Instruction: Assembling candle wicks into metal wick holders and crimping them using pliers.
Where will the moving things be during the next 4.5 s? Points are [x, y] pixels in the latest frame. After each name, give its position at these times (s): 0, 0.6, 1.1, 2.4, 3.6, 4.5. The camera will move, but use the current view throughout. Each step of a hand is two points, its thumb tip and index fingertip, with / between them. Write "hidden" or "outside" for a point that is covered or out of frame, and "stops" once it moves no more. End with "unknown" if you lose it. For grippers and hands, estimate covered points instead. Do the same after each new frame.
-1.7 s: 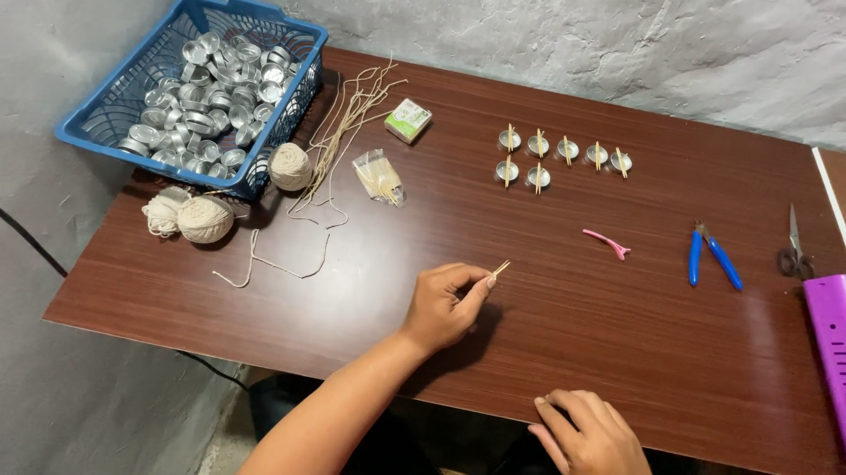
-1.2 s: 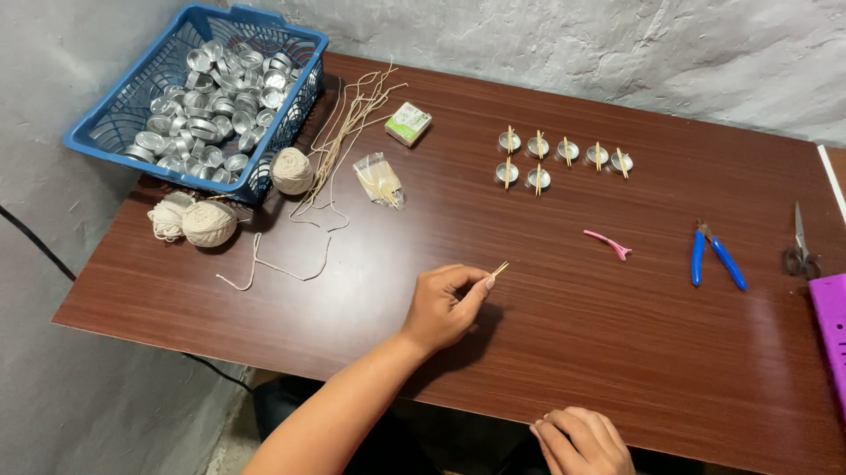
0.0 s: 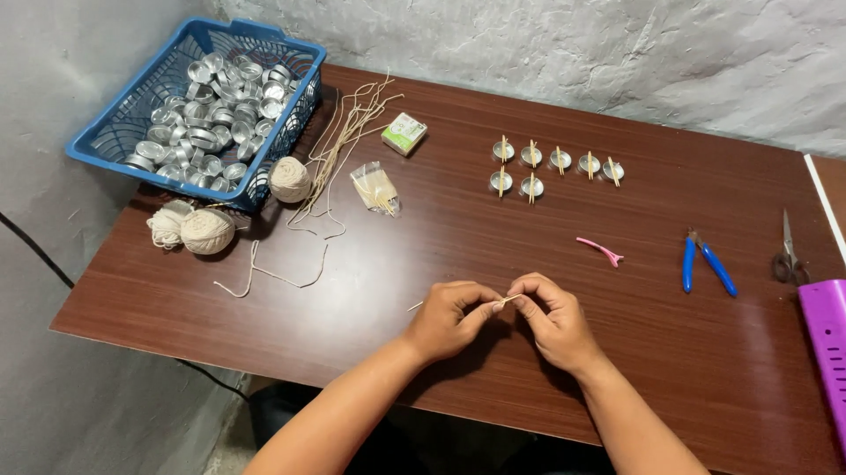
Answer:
pair of toothpicks clamping a wick: [504, 301] [505, 299] [504, 301] [500, 305] [518, 314] [506, 314]
left hand: [500, 304]/[506, 304] [500, 303]/[506, 289] [500, 303]/[511, 293] [497, 306]/[503, 296] [489, 326]/[508, 321] [498, 316]/[508, 309]
right hand: [515, 295]/[509, 297] [513, 296]/[507, 299] [510, 296]/[505, 292] [510, 300]/[504, 296] [518, 300]/[512, 302] [514, 308]/[512, 316]

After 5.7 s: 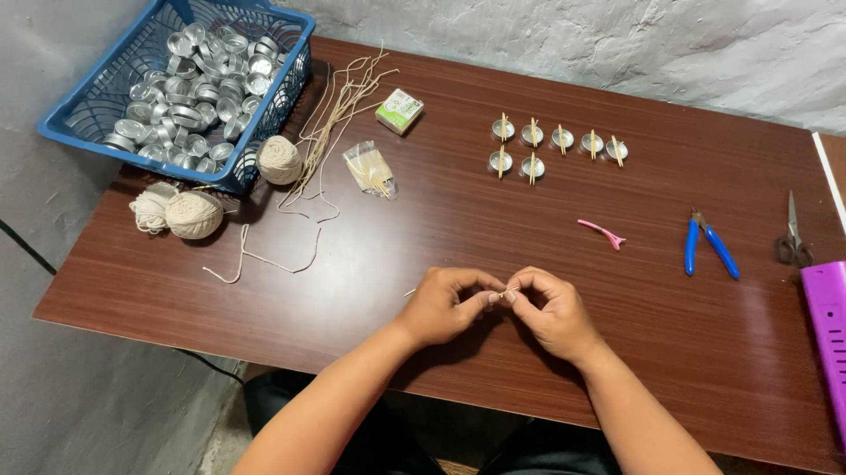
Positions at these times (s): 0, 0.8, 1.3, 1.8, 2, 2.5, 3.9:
pair of toothpicks clamping a wick: [502, 294] [502, 288] [504, 286] [492, 267] [492, 265] [490, 261] [519, 260]
left hand: [494, 294]/[504, 287] [492, 293]/[493, 286] [496, 290]/[497, 289] [486, 277]/[491, 280] [485, 275]/[489, 278] [483, 272]/[487, 275] [407, 194]/[411, 195]
right hand: [507, 293]/[506, 295] [502, 291]/[499, 292] [506, 286]/[505, 291] [530, 265]/[527, 245] [521, 268]/[519, 259] [531, 269]/[530, 265] [513, 281]/[502, 288]

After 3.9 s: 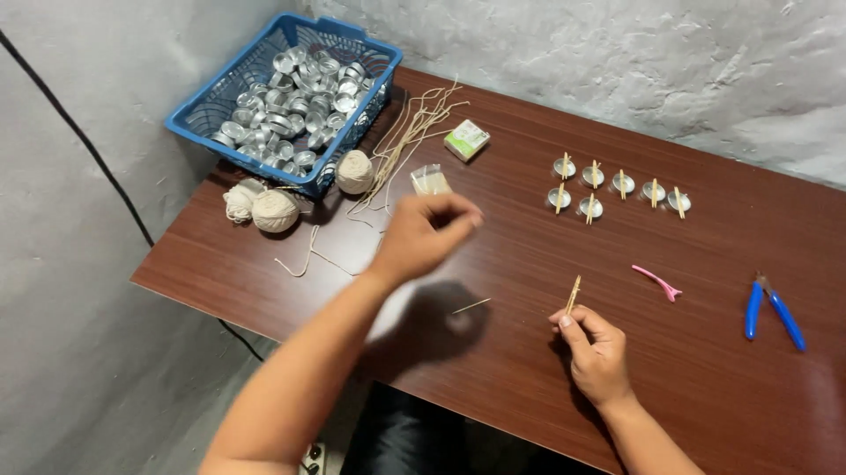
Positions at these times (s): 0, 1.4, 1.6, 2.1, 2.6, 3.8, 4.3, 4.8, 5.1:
pair of toothpicks clamping a wick: [572, 297] [565, 307] [565, 307] [577, 302] [595, 301] [578, 301] stops
small round metal candle cup: hidden hidden hidden [322, 89] [578, 295] [580, 302] stops
left hand: [477, 220]/[480, 221] [246, 122]/[269, 100] [250, 130]/[270, 108] [328, 98]/[327, 81] [576, 302]/[573, 277] [581, 305]/[577, 282] [572, 310]/[567, 285] [574, 306]/[565, 287] [570, 302]/[562, 287]
right hand: [564, 317]/[552, 322] [559, 324]/[548, 328] [559, 324]/[549, 329] [568, 322]/[555, 328] [586, 322]/[570, 331] [576, 322]/[561, 334] [577, 324]/[563, 336] [575, 326]/[564, 344] [589, 329]/[588, 349]

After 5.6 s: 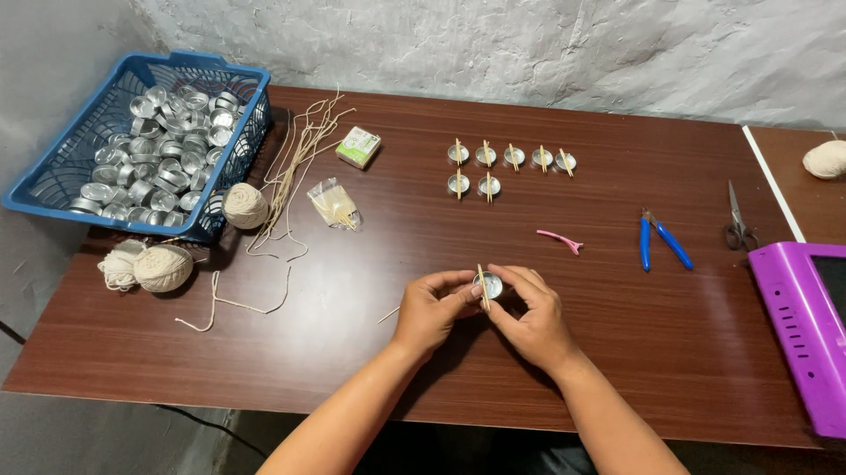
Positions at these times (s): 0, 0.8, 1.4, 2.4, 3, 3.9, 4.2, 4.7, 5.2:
pair of toothpicks clamping a wick: [484, 286] [487, 283] [487, 282] [523, 192] stops
small round metal candle cup: [488, 285] [489, 285] [489, 285] [525, 192] stops
left hand: [481, 284]/[472, 270] [496, 315]/[480, 260] [500, 321]/[476, 256] [494, 317]/[476, 263] [496, 317]/[482, 271] [458, 278]/[449, 256] [399, 293]/[396, 270] [390, 311]/[385, 320] [394, 313]/[396, 292]
right hand: [485, 300]/[489, 266] [487, 303]/[489, 267] [488, 300]/[491, 265] [526, 206]/[530, 180] [523, 204]/[525, 178] [547, 201]/[550, 175] [552, 266]/[550, 241] [494, 307]/[483, 288] [501, 403]/[500, 381]

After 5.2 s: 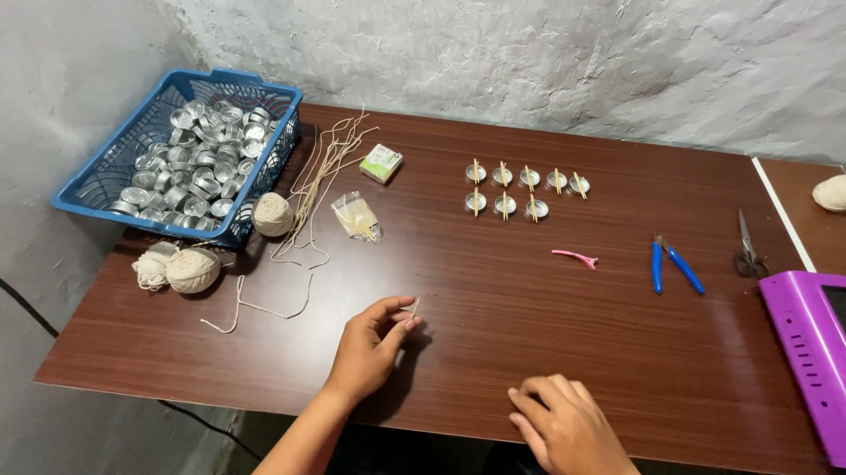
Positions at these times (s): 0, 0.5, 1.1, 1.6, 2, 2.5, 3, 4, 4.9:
single wooden toothpick: [414, 310] [430, 332] [431, 344] [428, 334] [420, 332] [422, 335] [422, 340] hidden [498, 345]
left hand: [411, 322]/[413, 302] [426, 341]/[427, 332] [428, 347]/[429, 336] [425, 342]/[429, 330] [422, 341]/[425, 324] [425, 343]/[426, 329] [425, 344]/[427, 336] [449, 374]/[447, 372] [375, 244]/[376, 235]
right hand: [513, 416]/[512, 394] [504, 439]/[507, 445] [508, 291]/[510, 294] [540, 420]/[530, 410] [544, 383]/[534, 382] [559, 383]/[547, 377] [530, 376]/[523, 360] [453, 388]/[446, 364] [504, 355]/[498, 350]

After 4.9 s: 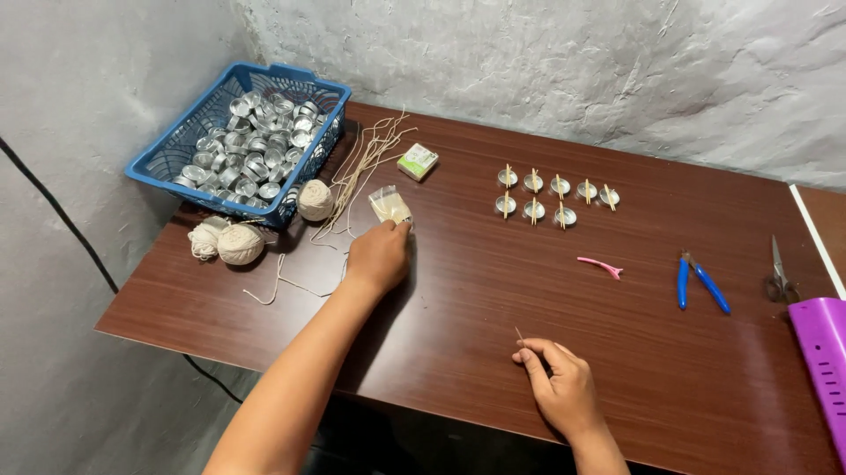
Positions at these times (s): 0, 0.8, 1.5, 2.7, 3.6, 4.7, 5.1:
single wooden toothpick: [521, 339] [518, 340] [516, 339] [491, 339] [412, 287] stops
clear plastic bag of toothpicks: [390, 207] [384, 206] [375, 204] stops
left hand: [407, 237]/[409, 229] [384, 233]/[376, 237] [358, 228]/[357, 226] [399, 301]/[394, 302] [394, 276]/[387, 272] [374, 229]/[370, 219] [373, 226]/[364, 229]
right hand: [524, 353]/[518, 347] [522, 355]/[517, 348] [523, 354]/[516, 348] [498, 357]/[497, 340] [533, 278]/[533, 274] [560, 278]/[561, 275] [558, 277]/[559, 275]

